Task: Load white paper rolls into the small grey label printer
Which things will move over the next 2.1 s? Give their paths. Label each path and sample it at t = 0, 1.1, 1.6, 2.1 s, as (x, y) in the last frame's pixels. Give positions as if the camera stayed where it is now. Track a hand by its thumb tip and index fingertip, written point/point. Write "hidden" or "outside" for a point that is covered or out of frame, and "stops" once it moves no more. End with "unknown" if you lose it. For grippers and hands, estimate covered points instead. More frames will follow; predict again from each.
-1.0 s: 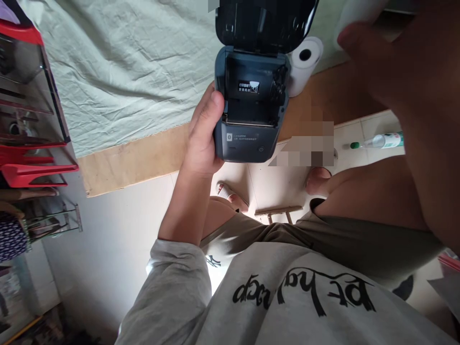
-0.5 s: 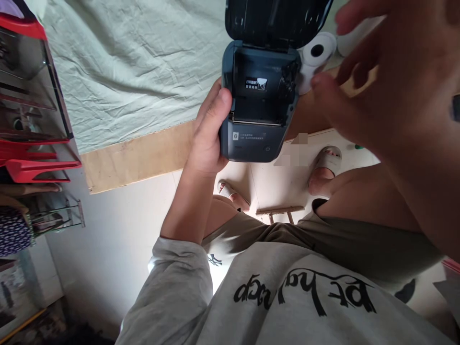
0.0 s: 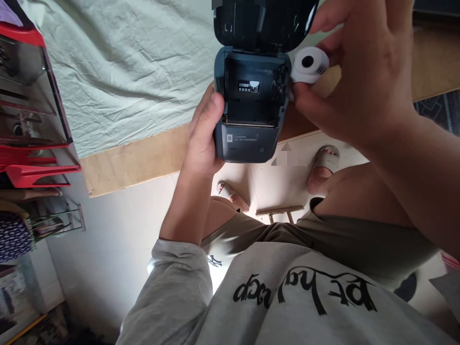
thick white paper roll with narrow core: (308, 67) (308, 82) (312, 82) hidden
left hand: (216, 90)/(241, 57) (213, 96)/(240, 83) (215, 94)/(241, 73) (236, 112)/(225, 58)
right hand: (313, 79)/(314, 35) (307, 107)/(301, 60) (314, 108)/(301, 52) (310, 108)/(292, 21)

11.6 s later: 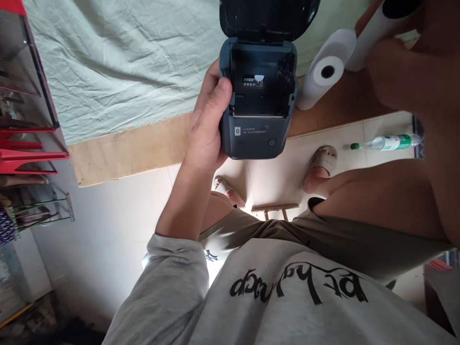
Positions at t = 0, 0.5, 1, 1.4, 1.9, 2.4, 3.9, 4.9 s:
small grey label printer: (257, 94) (257, 96) (258, 100) (254, 105) (261, 95) (261, 96) (260, 88) (258, 88)
thin white paper roll with wide core: hidden hidden (277, 58) (251, 92) (264, 103) (263, 127) (257, 130) (252, 124)
left hand: (223, 80)/(240, 56) (226, 79)/(244, 54) (236, 93)/(239, 53) (236, 99)/(243, 63) (251, 125)/(244, 60) (248, 133)/(226, 43) (215, 84)/(244, 45) (208, 73)/(239, 76)

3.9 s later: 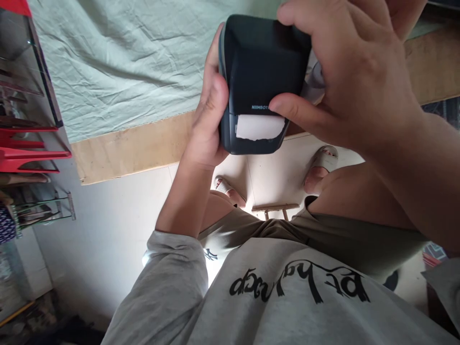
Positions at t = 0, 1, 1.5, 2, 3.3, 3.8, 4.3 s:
thin white paper roll with wide core: (259, 127) (254, 121) (263, 89) (267, 82) hidden outside hidden
left hand: (217, 80)/(246, 42) (210, 70)/(240, 74) (223, 64)/(256, 58) (231, 71)/(257, 55) (228, 72)/(250, 66) (236, 66)/(263, 66) (228, 72)/(250, 65)
right hand: (280, 114)/(284, 22) (283, 111)/(298, 1) (315, 77)/outside (338, 28)/(308, 22) unknown

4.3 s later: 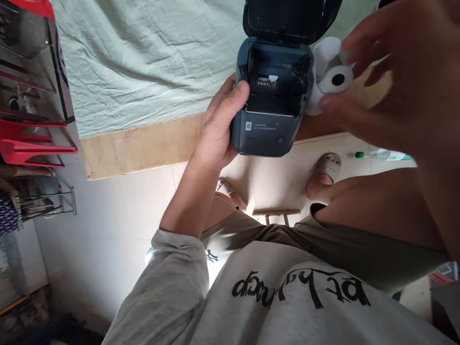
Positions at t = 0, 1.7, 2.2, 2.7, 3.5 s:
thick white paper roll with narrow core: (330, 87) (328, 82) (330, 47) (278, 85) (277, 126)
left hand: (244, 77)/(264, 72) (243, 80)/(266, 74) (256, 87)/(266, 63) (251, 90)/(260, 58) (261, 120)/(245, 51)
right hand: (333, 106)/(346, 48) (321, 111)/(317, 67) (332, 95)/(319, 26) (301, 94)/(292, 81) (332, 60)/(325, 6)

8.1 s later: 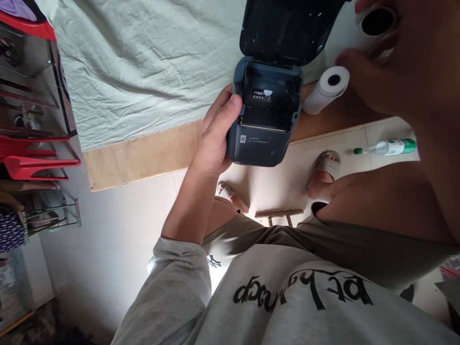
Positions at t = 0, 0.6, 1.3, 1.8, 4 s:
thin white paper roll with wide core: (368, 31) (374, 28) (366, 27) (283, 79) (262, 137)
left hand: (236, 94)/(255, 85) (235, 94)/(256, 80) (231, 99)/(253, 85) (239, 99)/(251, 69) (235, 100)/(254, 71)
right hand: (356, 64)/(362, 10) (367, 59)/(366, 3) (362, 56)/outside (443, 51)/(377, 54) (278, 126)/(283, 52)

